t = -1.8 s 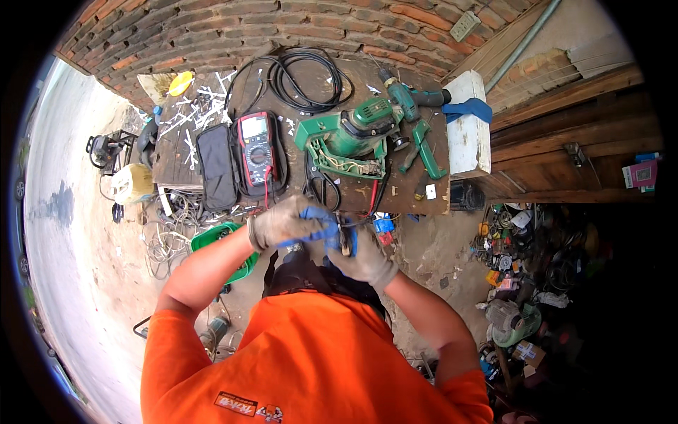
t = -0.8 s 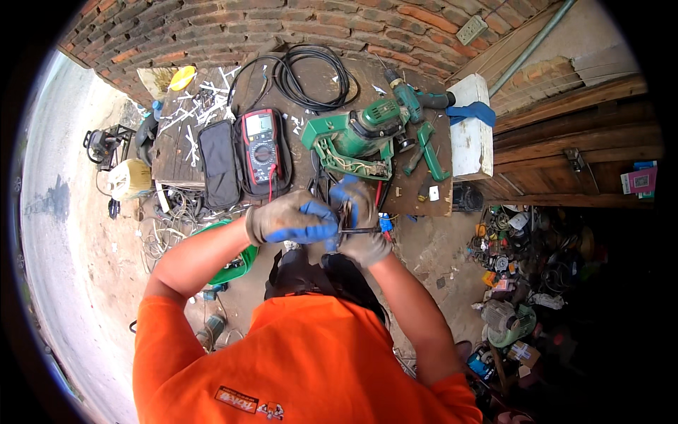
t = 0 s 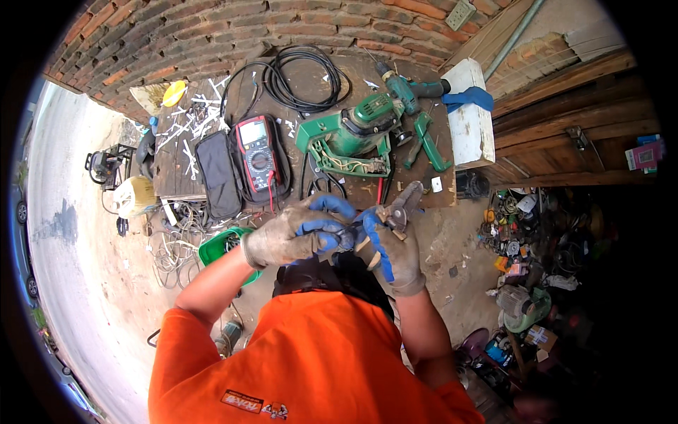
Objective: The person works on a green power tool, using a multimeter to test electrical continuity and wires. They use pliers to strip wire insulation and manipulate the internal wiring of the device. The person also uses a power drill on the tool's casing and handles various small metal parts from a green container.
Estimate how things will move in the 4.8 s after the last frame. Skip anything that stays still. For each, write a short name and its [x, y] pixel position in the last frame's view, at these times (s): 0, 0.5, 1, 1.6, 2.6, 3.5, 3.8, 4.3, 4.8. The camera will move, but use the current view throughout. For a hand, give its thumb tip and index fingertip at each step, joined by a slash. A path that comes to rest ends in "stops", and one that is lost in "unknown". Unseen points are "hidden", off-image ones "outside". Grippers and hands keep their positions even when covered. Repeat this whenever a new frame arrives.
wire stripper pliers: [393, 218] [383, 247] [376, 241] [377, 242] [385, 212] [396, 229] [398, 228] [390, 224] [398, 220]
black power cord: [341, 227] [331, 244] [329, 242] [331, 241] [351, 220] [348, 225] [350, 226] [352, 220] [351, 205]
left hand: [333, 246]/[345, 234] [317, 250]/[331, 252] [314, 251]/[327, 255] [315, 247]/[330, 256] [370, 228]/[344, 234] [343, 240]/[345, 220] [337, 241]/[344, 217] [369, 236]/[350, 223] [358, 217]/[356, 206]
right hand: [367, 223]/[362, 217] [379, 249]/[387, 217] [391, 243]/[392, 202] [390, 246]/[393, 213] [382, 226]/[397, 204] [415, 239]/[415, 196] [415, 238]/[417, 197] [402, 234]/[410, 207] [383, 232]/[398, 220]

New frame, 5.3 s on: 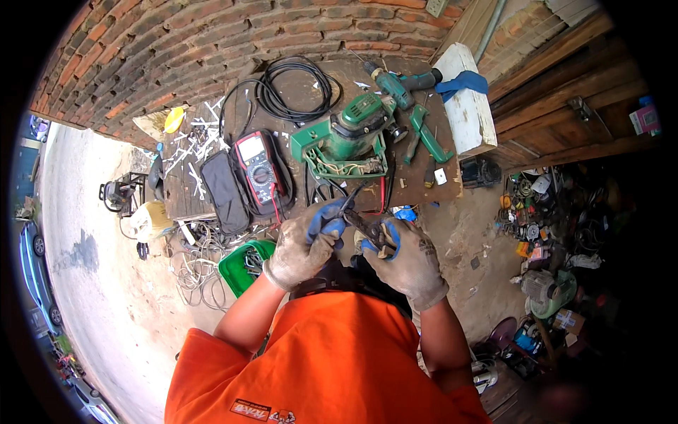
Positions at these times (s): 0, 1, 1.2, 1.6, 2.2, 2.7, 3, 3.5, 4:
black power cord: [341, 212] [341, 218] [332, 216] [328, 212] [323, 197] [328, 200] [331, 199] [333, 199] [326, 205]
left hand: [338, 228]/[340, 200] [345, 239]/[333, 236] [354, 229]/[329, 231] [357, 222]/[337, 230] [327, 201]/[333, 197] [327, 209]/[333, 201] [330, 209]/[333, 198] [327, 208]/[332, 195] [346, 219]/[332, 216]
right hand: [367, 252]/[382, 227] [368, 258]/[372, 248] [360, 243]/[369, 229] [366, 234]/[377, 225] [365, 238]/[375, 230] [358, 239]/[372, 227] [357, 239]/[374, 227] [360, 237]/[372, 226] [357, 234]/[368, 229]

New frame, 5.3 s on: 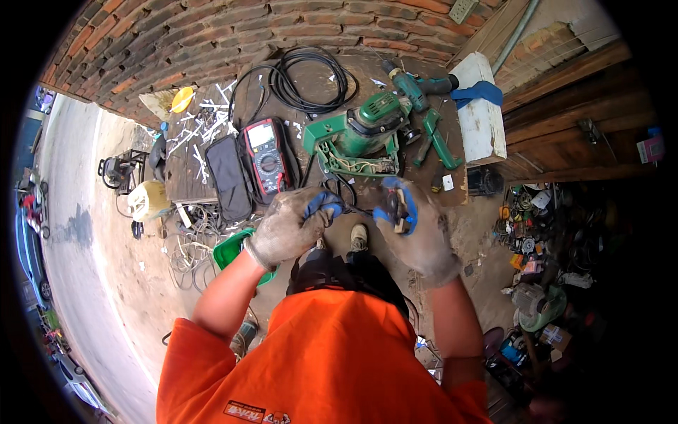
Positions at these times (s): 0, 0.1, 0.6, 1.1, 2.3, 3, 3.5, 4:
wire stripper pliers: [398, 209] [388, 216] [392, 212] [393, 212] [399, 215] [396, 185] [409, 194] [373, 208]
black power cord: [329, 207] [332, 206] [339, 206] [341, 207] [349, 212] [353, 182] [337, 184] [324, 181]
left hand: [330, 207]/[332, 208] [328, 206]/[331, 207] [333, 208]/[337, 206] [335, 209]/[337, 208] [340, 203]/[356, 210] [373, 184]/[360, 183] [353, 192]/[354, 171] [326, 195]/[326, 185]
right hand: [387, 216]/[392, 185] [401, 223]/[404, 183] [412, 226]/[413, 178] [414, 219]/[415, 174] [412, 220]/[411, 183] [405, 196]/[411, 170] [394, 208]/[405, 188] [370, 230]/[378, 197]

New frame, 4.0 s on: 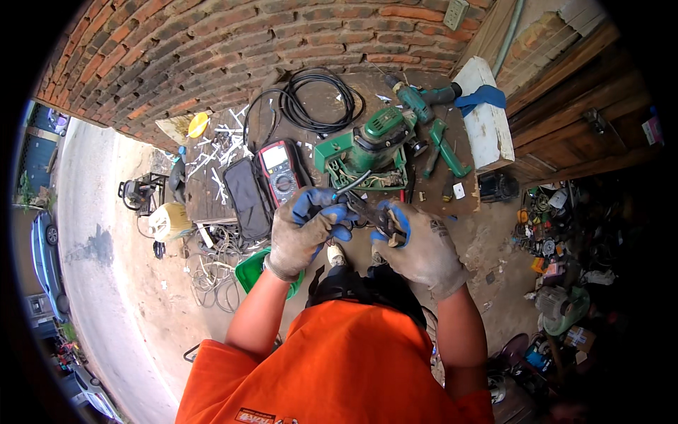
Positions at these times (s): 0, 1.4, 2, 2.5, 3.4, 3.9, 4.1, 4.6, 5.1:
wire stripper pliers: [381, 220] [380, 212] [387, 220] [465, 199] [461, 154] stops
black power cord: [333, 197] [342, 196] [343, 204] [336, 255] [370, 249] [378, 279] [381, 291] [312, 256] [330, 286]
left hand: [336, 209]/[335, 200] [362, 226]/[349, 215] [352, 214]/[352, 212] [352, 261]/[350, 250] [368, 256]/[365, 246] [382, 288]/[385, 276] [382, 299]/[383, 292] [314, 259]/[321, 259] [335, 288]/[340, 285]
right hand: [379, 241]/[387, 209] [379, 223]/[378, 194] [385, 235]/[392, 213] [450, 210]/[470, 192] [392, 250]/[387, 229] [401, 290]/[399, 279] [409, 299]/[411, 287] [433, 248]/[433, 248] [344, 287]/[340, 274]

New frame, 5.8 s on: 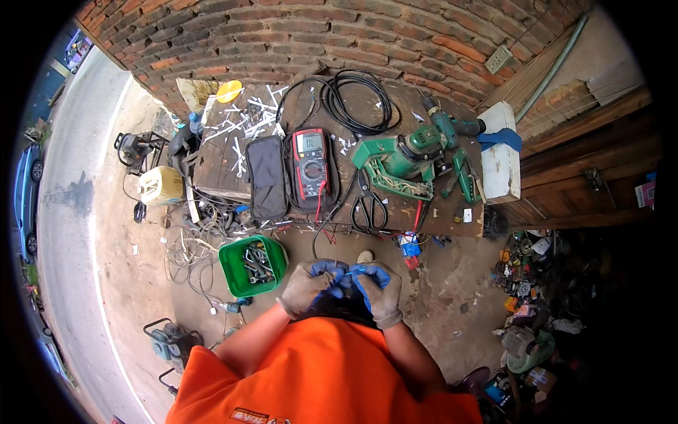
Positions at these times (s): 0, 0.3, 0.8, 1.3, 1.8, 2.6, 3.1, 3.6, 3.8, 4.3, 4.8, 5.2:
wire stripper pliers: [475, 180] [475, 180] [475, 180] [475, 180] [473, 183] [470, 231] [408, 267] [404, 271] [403, 274] [407, 275] [412, 264] [423, 253]
black power cord: [335, 275] [331, 267] [334, 266] [325, 260] [334, 260] [363, 255] [361, 267] [359, 271] [360, 273] [367, 276] [353, 267] [355, 250]
left hand: [339, 273]/[347, 272] [335, 266]/[345, 260] [339, 263]/[350, 259] [328, 256]/[336, 250] [333, 261]/[339, 253] [362, 255]/[367, 245] [373, 267]/[379, 260] [370, 273]/[375, 265] [370, 275]/[374, 268] [382, 285]/[380, 272] [370, 271]/[353, 271] [358, 252]/[358, 232]
right hand: [357, 275]/[355, 270] [393, 249]/[389, 243] [398, 236]/[397, 231] [356, 210]/[372, 188] [461, 187]/[479, 180] [456, 238]/[456, 213] [400, 284]/[410, 237] [400, 287]/[406, 244] [400, 292]/[405, 249] [402, 295]/[404, 259] [399, 284]/[411, 248] [407, 279]/[413, 245]

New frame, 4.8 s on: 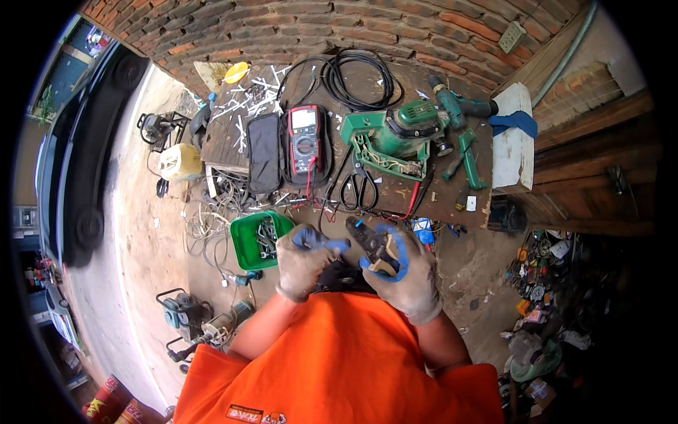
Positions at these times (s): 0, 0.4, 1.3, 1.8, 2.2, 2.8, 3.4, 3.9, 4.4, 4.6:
wire stripper pliers: [374, 246] [389, 235] [365, 251] [368, 253] [367, 255] [363, 256] [412, 246] [401, 253] [488, 195] [488, 147]
black power cord: [323, 243] [318, 224] [321, 247] [325, 248] [321, 248] [322, 251] [339, 236] [349, 226] [311, 214] [326, 215]
left hand: [340, 249]/[322, 248] [319, 227]/[326, 206] [328, 249]/[335, 243] [329, 251]/[336, 245] [331, 254]/[339, 249] [340, 256]/[329, 251] [339, 245]/[348, 219] [340, 228]/[350, 220] [308, 220]/[311, 204] [325, 220]/[322, 198]
right hand: [367, 267]/[382, 229] [377, 263]/[389, 227] [369, 272]/[376, 223] [373, 271]/[378, 226] [371, 276]/[377, 235] [360, 278]/[368, 242] [387, 265]/[403, 234] [382, 273]/[397, 241] [473, 191]/[479, 179] [475, 151]/[485, 146]

